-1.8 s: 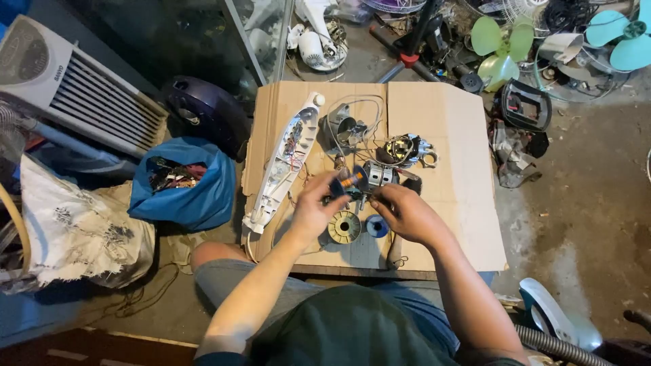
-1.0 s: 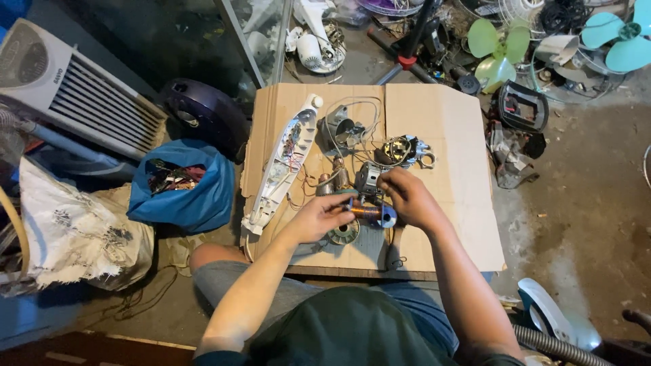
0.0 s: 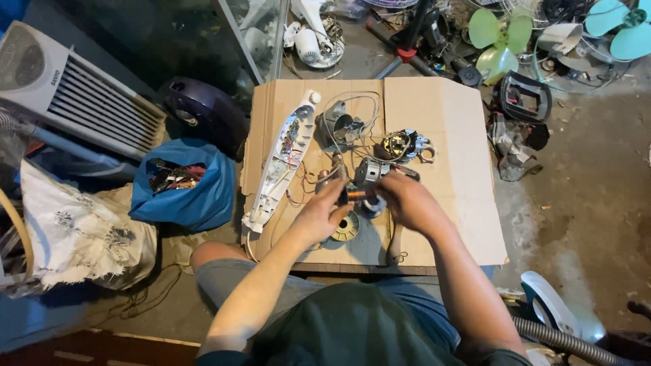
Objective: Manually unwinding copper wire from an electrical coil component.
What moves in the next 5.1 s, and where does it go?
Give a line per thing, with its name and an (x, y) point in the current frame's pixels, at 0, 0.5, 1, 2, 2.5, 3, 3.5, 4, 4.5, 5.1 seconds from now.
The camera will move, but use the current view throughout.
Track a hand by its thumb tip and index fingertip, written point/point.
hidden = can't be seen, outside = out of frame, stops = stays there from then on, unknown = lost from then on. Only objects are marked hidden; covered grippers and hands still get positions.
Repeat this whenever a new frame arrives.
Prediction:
blue spool of copper wire: (356, 195) (347, 176) (349, 176) (345, 176) (356, 189) (357, 195) (357, 196) (345, 169) (350, 169) (356, 184)
left hand: (350, 208)/(348, 179) (344, 189)/(337, 162) (348, 194)/(338, 166) (332, 182)/(334, 168) (344, 197)/(349, 175) (347, 205)/(349, 177) (341, 206)/(344, 182) (344, 182)/(338, 156) (349, 183)/(343, 159) (351, 196)/(350, 173)
right hand: (383, 194)/(377, 192) (377, 200)/(379, 201) (375, 206)/(372, 202) (376, 199)/(371, 194) (384, 191)/(376, 182) (381, 194)/(376, 185) (379, 190)/(374, 183) (374, 203)/(374, 200) (372, 207)/(370, 204) (374, 203)/(372, 199)

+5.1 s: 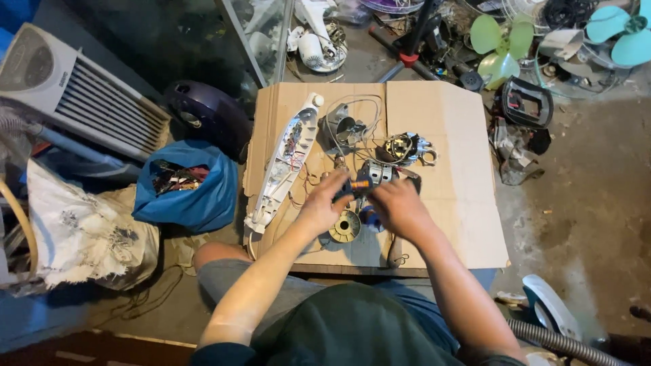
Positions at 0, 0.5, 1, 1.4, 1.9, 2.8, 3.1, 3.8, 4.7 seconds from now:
blue spool of copper wire: (357, 185) (349, 169) (360, 184) (368, 202) (361, 195) (358, 178) (351, 173) (358, 171) (349, 196)
left hand: (352, 197)/(351, 174) (346, 182)/(341, 159) (351, 194)/(352, 170) (357, 209)/(360, 185) (357, 205)/(360, 181) (348, 183)/(348, 168) (349, 183)/(342, 160) (356, 183)/(347, 163) (348, 206)/(348, 182)
right hand: (375, 204)/(373, 200) (372, 202)/(374, 203) (378, 195)/(378, 193) (382, 183)/(377, 178) (382, 195)/(372, 184) (374, 200)/(375, 196) (372, 198)/(372, 196) (379, 203)/(382, 204) (373, 204)/(371, 202)

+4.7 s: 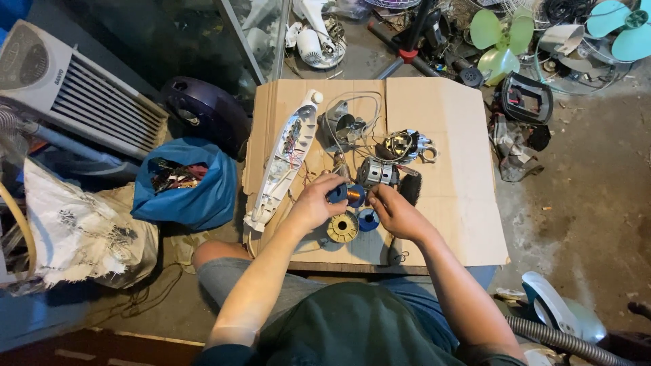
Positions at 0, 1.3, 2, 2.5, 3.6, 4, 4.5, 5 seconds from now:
blue spool of copper wire: (348, 194) (367, 194) (361, 201) (358, 188) (356, 178) (370, 202) (360, 186) (372, 202)
left hand: (347, 205)/(347, 181) (362, 211)/(363, 187) (360, 210)/(357, 186) (356, 206)/(353, 180) (351, 194)/(343, 168) (361, 209)/(360, 187) (368, 206)/(357, 196) (363, 212)/(361, 200)
right hand: (372, 203)/(370, 201) (383, 200)/(381, 196) (377, 203)/(372, 197) (373, 211)/(367, 204) (373, 199)/(370, 198) (378, 187)/(376, 184) (378, 189)/(370, 192) (381, 199)/(382, 201)

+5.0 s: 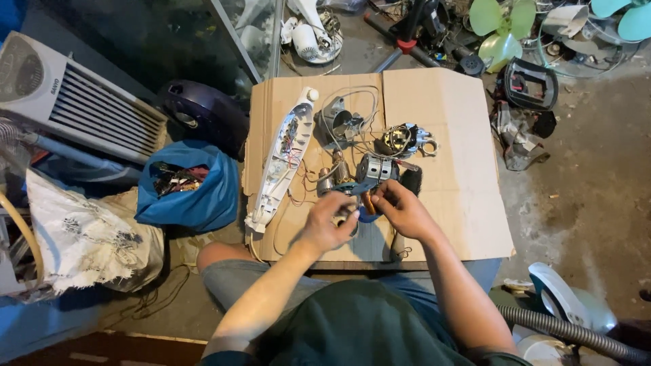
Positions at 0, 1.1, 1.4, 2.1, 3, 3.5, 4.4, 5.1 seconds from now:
blue spool of copper wire: (368, 203) (368, 216) (353, 177) (365, 213) (353, 187) (369, 212) (359, 206) (353, 194)
left hand: (359, 214)/(356, 202) (360, 223)/(358, 201) (347, 186)/(337, 175) (354, 205)/(357, 199) (339, 184)/(343, 181) (362, 208)/(363, 198) (347, 201)/(350, 192) (349, 205)/(336, 188)
right hand: (377, 200)/(378, 202) (376, 189)/(377, 186) (370, 212)/(365, 211) (382, 207)/(380, 206) (374, 207)/(374, 206) (379, 198)/(381, 198) (369, 211)/(369, 211) (379, 195)/(379, 190)

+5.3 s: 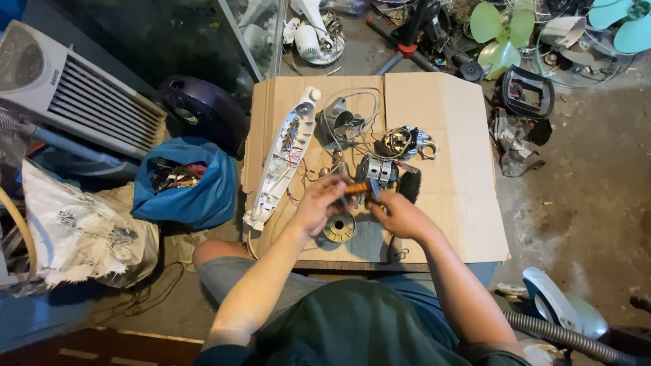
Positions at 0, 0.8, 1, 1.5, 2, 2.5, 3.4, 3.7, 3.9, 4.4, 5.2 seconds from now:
blue spool of copper wire: (358, 188) (354, 183) (369, 203) (374, 211) (373, 223) (373, 224) (371, 223) (369, 207) (369, 207) (358, 195) (373, 230)
left hand: (343, 183)/(345, 177) (351, 186)/(339, 178) (354, 192)/(358, 189) (361, 202)/(361, 195) (364, 222)/(361, 205) (364, 224)/(360, 207) (369, 224)/(361, 209) (354, 194)/(356, 191) (367, 201)/(351, 191) (360, 194)/(348, 187) (365, 235)/(363, 214)
right hand: (373, 209)/(371, 210) (379, 203)/(375, 201) (385, 201)/(379, 197) (381, 191)/(377, 189) (383, 195)/(378, 192) (384, 188)/(381, 184) (385, 192)/(381, 191) (384, 198)/(379, 197) (389, 183)/(385, 181) (388, 188)/(382, 186) (384, 193)/(381, 189)

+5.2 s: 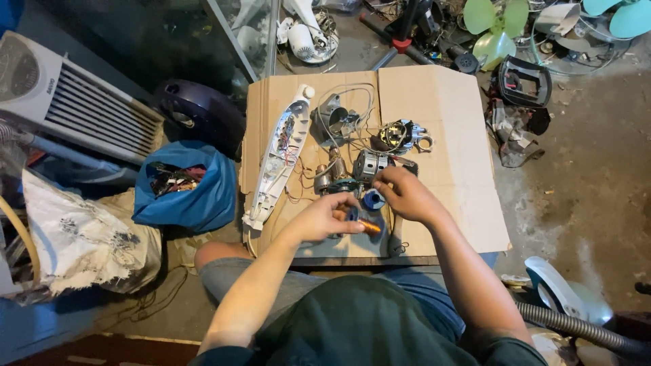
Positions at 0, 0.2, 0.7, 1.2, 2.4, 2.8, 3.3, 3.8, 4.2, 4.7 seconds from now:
blue spool of copper wire: (367, 226) (345, 174) (341, 183) (344, 193) (357, 211) (362, 231) (359, 214) (350, 202) (360, 209) (349, 189)
left hand: (360, 231)/(357, 210) (336, 181)/(327, 172) (332, 187)/(325, 181) (332, 192)/(332, 186) (357, 223)/(346, 206) (353, 241)/(354, 220) (358, 220)/(350, 206) (355, 211)/(341, 199) (359, 218)/(351, 202) (349, 199)/(338, 188)
right hand: (377, 188)/(374, 185) (368, 205)/(363, 205) (360, 220)/(356, 222) (361, 227)/(357, 227) (371, 199)/(372, 197) (375, 203)/(372, 199) (377, 197)/(375, 197) (374, 206)/(371, 203) (381, 193)/(378, 190) (380, 199)/(376, 194)

